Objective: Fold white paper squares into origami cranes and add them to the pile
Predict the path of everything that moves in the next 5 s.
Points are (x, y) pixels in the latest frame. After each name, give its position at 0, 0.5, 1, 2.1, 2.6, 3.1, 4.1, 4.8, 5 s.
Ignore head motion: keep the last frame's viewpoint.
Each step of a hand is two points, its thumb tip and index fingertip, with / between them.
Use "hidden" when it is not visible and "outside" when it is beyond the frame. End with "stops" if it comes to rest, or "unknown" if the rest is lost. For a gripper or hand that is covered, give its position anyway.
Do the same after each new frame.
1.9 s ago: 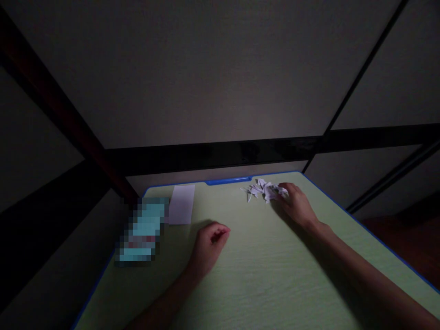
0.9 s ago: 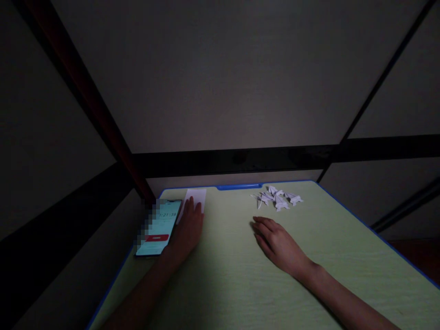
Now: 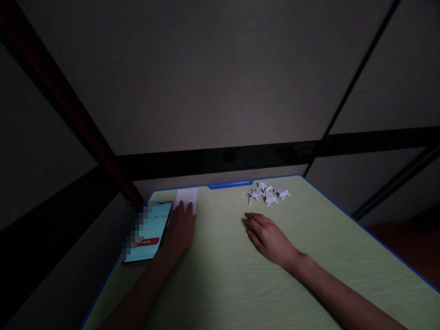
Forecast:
left hand: (193, 216)/(190, 205) (192, 217)/(191, 206) (193, 217)/(192, 209) (193, 217)/(192, 209) (193, 217)/(191, 211) (188, 225)/(190, 211) (187, 211)/(187, 219) stops

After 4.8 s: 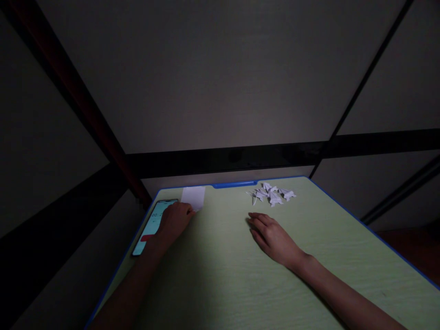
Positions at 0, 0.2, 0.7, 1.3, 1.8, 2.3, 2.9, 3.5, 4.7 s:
white paper sheet: (192, 200) (192, 199) (193, 198) (244, 222) (250, 228) (255, 229) (241, 240) (242, 229) (240, 232)
left hand: (193, 211)/(191, 216) (193, 212)/(190, 216) (194, 210)/(191, 215) (224, 221)/(219, 223) (245, 249)/(241, 240) (238, 234)/(236, 235) (234, 230)/(232, 226) (232, 226)/(236, 234) (234, 228)/(233, 240)
right hand: (253, 230)/(246, 222) (253, 230)/(246, 222) (253, 231)/(246, 222) (278, 207)/(260, 213) (251, 234)/(260, 214) (256, 229)/(258, 214) (250, 247)/(246, 239) (251, 231)/(256, 244) (251, 231)/(255, 245)

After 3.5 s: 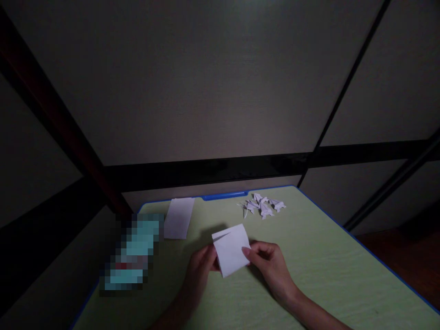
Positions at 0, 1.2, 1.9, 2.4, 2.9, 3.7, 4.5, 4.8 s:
white paper sheet: (232, 249) (231, 253) (233, 257) (237, 268) (235, 265) (238, 271) (234, 267) (233, 267)
left hand: (222, 246)/(226, 253) (223, 247)/(222, 261) (224, 249)/(219, 267) (228, 257)/(214, 275) (224, 254)/(221, 271) (229, 261)/(240, 267) outside/(239, 284) outside/(230, 291)
right hand: (242, 250)/(248, 264) (242, 250)/(246, 265) (242, 250)/(247, 251) (245, 247)/(249, 249) (242, 246)/(243, 254) (244, 260)/(234, 264) (257, 329)/(237, 265) (256, 328)/(237, 265)

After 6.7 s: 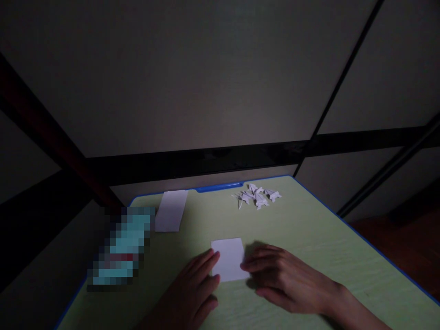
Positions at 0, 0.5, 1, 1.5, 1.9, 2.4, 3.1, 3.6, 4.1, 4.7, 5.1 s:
white paper sheet: (229, 259) (226, 257) (226, 260) (226, 259) (226, 258) (226, 260) (227, 261) (225, 258) (225, 272) (222, 267) (226, 277)
left hand: (212, 296)/(220, 282) (218, 293)/(230, 280) (205, 296)/(220, 289) (206, 298)/(217, 291) outside/(229, 284) (209, 311)/(225, 289) (201, 300)/(210, 303) (208, 293)/(222, 272) (213, 268)/(209, 289) (215, 264)/(212, 282) (215, 270)/(214, 285)
right hand: (256, 292)/(251, 293) (248, 303)/(239, 281) (253, 290)/(252, 293) (247, 288)/(244, 284) (246, 298)/(234, 281) (249, 289)/(243, 288) (256, 279)/(254, 291) (244, 280)/(244, 284) (241, 267)/(246, 264) (234, 280)/(242, 292) (244, 276)/(237, 252)

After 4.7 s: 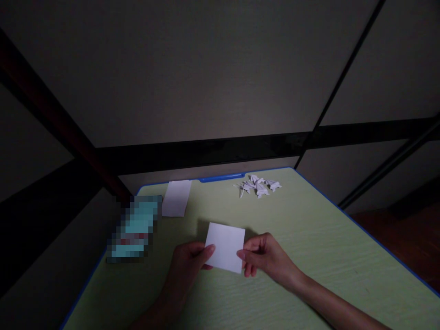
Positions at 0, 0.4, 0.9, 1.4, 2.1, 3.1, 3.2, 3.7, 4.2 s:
white paper sheet: (225, 247) (228, 255) (235, 248) (240, 248) (240, 242) (243, 244) (243, 244) (244, 239) (242, 240)
left hand: (218, 244)/(216, 259) (218, 250)/(217, 262) (230, 238)/(225, 246) (234, 239)/(230, 248) (236, 245)/(228, 256) (238, 248)/(238, 258) (238, 247)/(239, 257) (239, 239)/(236, 250) (242, 246)/(243, 250)
right hand: (235, 257)/(243, 268) (244, 254)/(238, 235) (245, 255)/(237, 253) (246, 258)/(241, 250) (245, 249)/(246, 246) (247, 235)/(250, 244) stops

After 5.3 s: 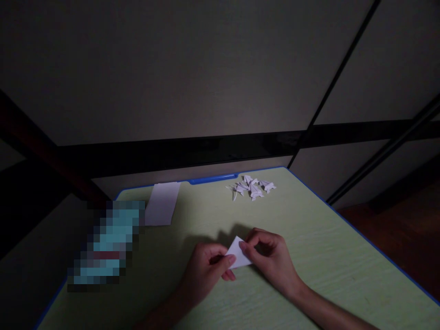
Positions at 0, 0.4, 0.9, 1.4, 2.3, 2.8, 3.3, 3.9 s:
left hand: (238, 258)/(236, 267) (238, 264)/(234, 275) (229, 248)/(227, 242) (229, 247)/(226, 244) (238, 261)/(232, 267) (238, 258)/(239, 271) stops
right hand: (240, 245)/(248, 258) (236, 249)/(241, 257) (242, 239)/(246, 252) (242, 238)/(244, 252) (240, 242)/(244, 259) (234, 253)/(242, 256) (241, 246)/(247, 259) (239, 250)/(248, 260)

